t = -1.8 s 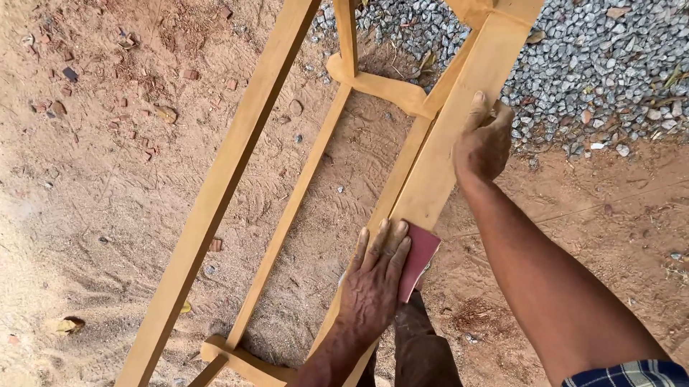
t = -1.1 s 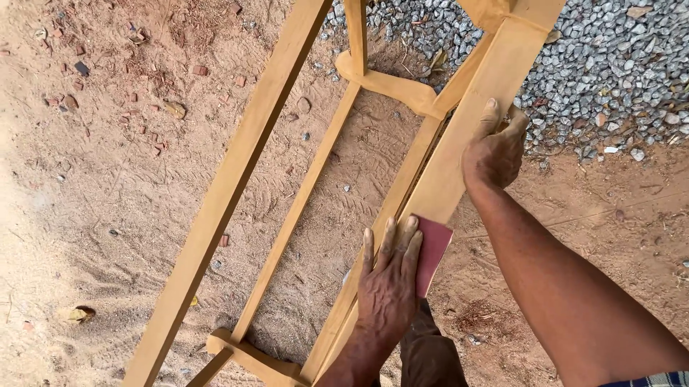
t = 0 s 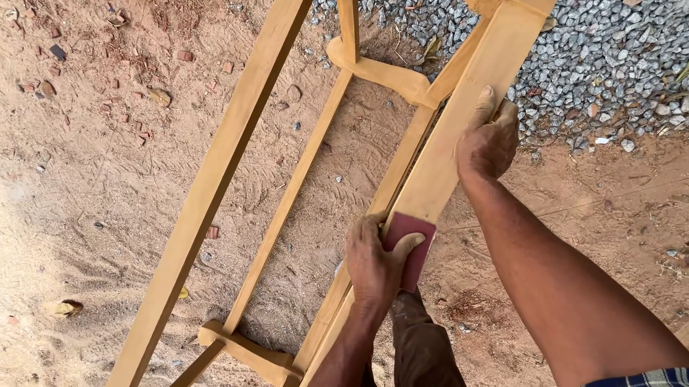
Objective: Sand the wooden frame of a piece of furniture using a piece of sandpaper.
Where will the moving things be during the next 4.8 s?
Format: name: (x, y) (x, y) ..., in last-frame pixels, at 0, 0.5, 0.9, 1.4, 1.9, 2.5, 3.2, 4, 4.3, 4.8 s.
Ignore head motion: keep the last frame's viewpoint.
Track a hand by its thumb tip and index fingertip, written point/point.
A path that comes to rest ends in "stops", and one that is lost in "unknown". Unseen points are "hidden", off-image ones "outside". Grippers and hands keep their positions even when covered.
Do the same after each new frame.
dark red sandpaper piece: (409, 245) (383, 230) (390, 223) (395, 210) (400, 229) (390, 209) (399, 186) (401, 183) (396, 182) (394, 211)
left hand: (421, 239)/(373, 215) (390, 228)/(367, 219) (385, 244)/(372, 218) (400, 218)/(379, 214) (393, 227)/(384, 222) (402, 210)/(385, 215) (404, 193)/(385, 197) (408, 189)/(386, 192) (400, 190)/(383, 192) (391, 213)/(381, 209)
right hand: (488, 93)/(489, 111) (487, 94)/(485, 111) (488, 97)/(483, 113) (488, 95)/(484, 114) (487, 97)/(483, 116) (477, 98)/(483, 114) (471, 98)/(476, 116) (470, 99)/(483, 110) (466, 98)/(477, 112) (467, 102)/(467, 121)

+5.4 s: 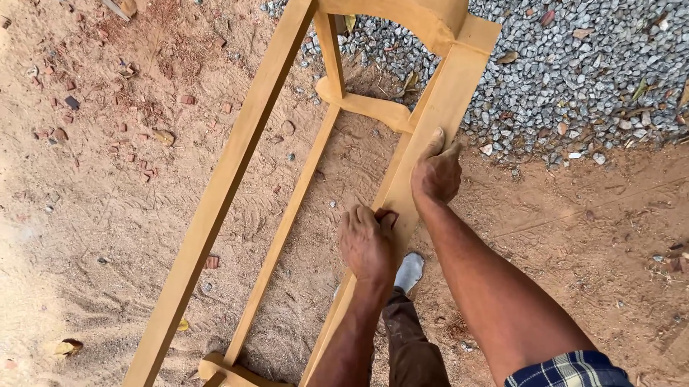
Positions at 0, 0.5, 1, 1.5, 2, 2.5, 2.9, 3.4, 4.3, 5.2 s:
dark red sandpaper piece: (385, 216) (384, 235) (386, 234) (389, 215) (384, 243) (388, 209) (386, 211) (384, 249) (391, 224) (391, 240)
left hand: (390, 223)/(373, 227) (390, 231)/(372, 240) (394, 230)/(376, 236) (393, 223)/(376, 230) (392, 231)/(375, 239) (387, 219)/(374, 224) (389, 218)/(373, 223) (393, 241)/(374, 247) (395, 227)/(378, 233) (398, 237)/(380, 243)
right hand: (441, 130)/(443, 147) (441, 129)/(447, 146) (441, 130)/(444, 147) (443, 133)/(448, 148) (444, 133)/(456, 143) (444, 131)/(447, 147) (443, 132)/(451, 147) (444, 132)/(452, 146) (444, 131)/(452, 146) (446, 128)/(458, 139)

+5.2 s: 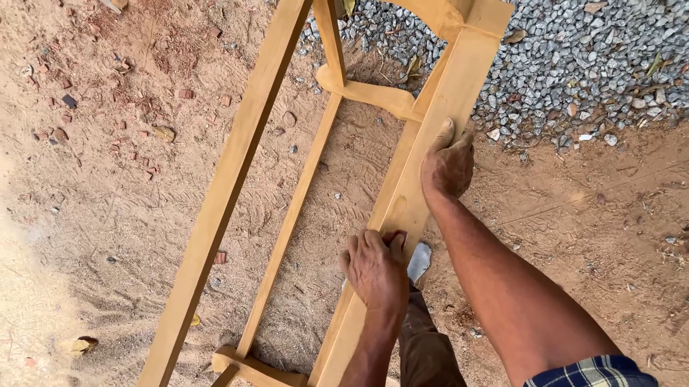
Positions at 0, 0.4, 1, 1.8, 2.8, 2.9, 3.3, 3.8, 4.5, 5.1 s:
dark red sandpaper piece: (393, 238) (390, 243) (229, 265) (276, 303) (409, 289) (411, 292) (424, 283) hidden outside (435, 269)
left hand: (400, 234)/(381, 241) (397, 235)/(378, 242) (248, 256)/(230, 271) (270, 287)/(268, 288) (399, 287)/(374, 258) (400, 274)/(380, 255) (367, 237)/(377, 254) (368, 255)/(352, 262) (367, 257)/(353, 265) (363, 249)/(349, 257)
right hand: (448, 121)/(460, 132) (448, 122)/(455, 136) (382, 150)/(430, 109) (336, 350)/(346, 329) (417, 295)/(413, 260) (417, 296)/(411, 264) (432, 299)/(429, 270) outside (654, 34)/(651, 25) (443, 282)/(444, 248)

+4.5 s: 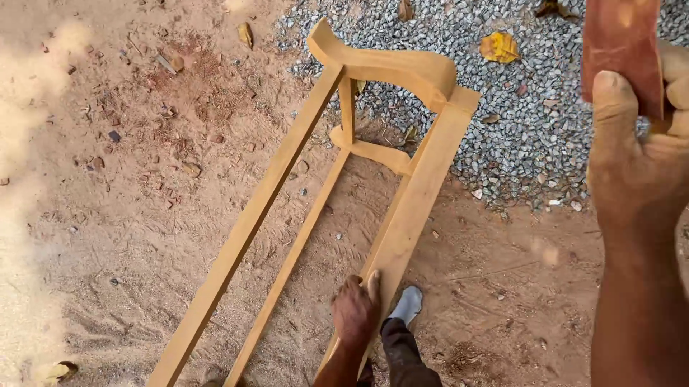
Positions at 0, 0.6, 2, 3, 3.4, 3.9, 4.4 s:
dark red sandpaper piece: (622, 48) (432, 288) (441, 248) (448, 238) (428, 259) (417, 248) (414, 249)
right hand: (562, 111)/(562, 107) (439, 297)/(439, 272) (465, 236)/(437, 223) (429, 227)/(454, 217) (418, 243)/(425, 236) (405, 237)/(417, 245) (402, 237)/(410, 243)

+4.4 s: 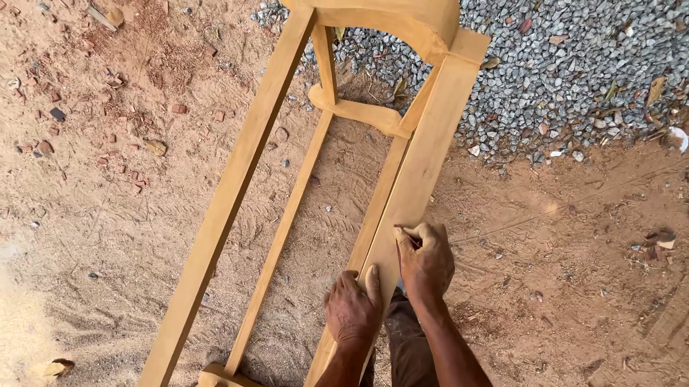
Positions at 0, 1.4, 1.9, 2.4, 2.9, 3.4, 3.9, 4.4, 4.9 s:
dark red sandpaper piece: (411, 243) (403, 264) (402, 243) (404, 271) (399, 247) (400, 274) (398, 245) (392, 268) (404, 242)
right hand: (396, 230)/(406, 236) (393, 243)/(405, 252) (394, 226)/(406, 234) (395, 242)/(412, 248) (392, 225)/(406, 231) (394, 243)/(409, 250) (392, 221)/(407, 231) (391, 238)/(405, 247) (397, 222)/(412, 234)

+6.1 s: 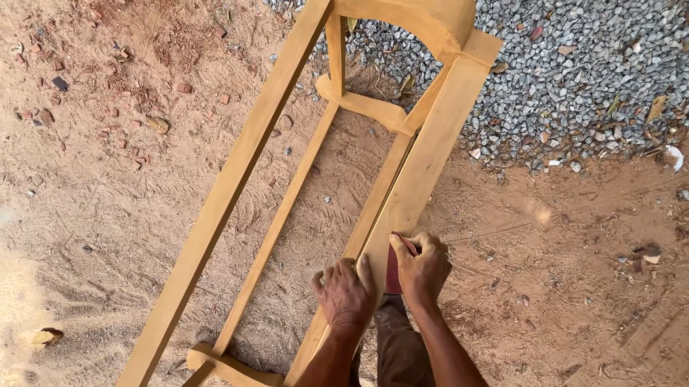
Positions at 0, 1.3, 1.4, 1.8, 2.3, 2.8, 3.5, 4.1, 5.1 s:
dark red sandpaper piece: (396, 264) (393, 252) (400, 245) (396, 227) (395, 240) (397, 234) (397, 238) (393, 247) (394, 229)
right hand: (392, 234)/(406, 246) (392, 222)/(403, 231) (392, 220)/(405, 228) (388, 213)/(401, 221) (387, 222)/(402, 228) (386, 222)/(400, 226) (387, 218)/(402, 224) (388, 220)/(404, 228) (386, 215)/(402, 222)

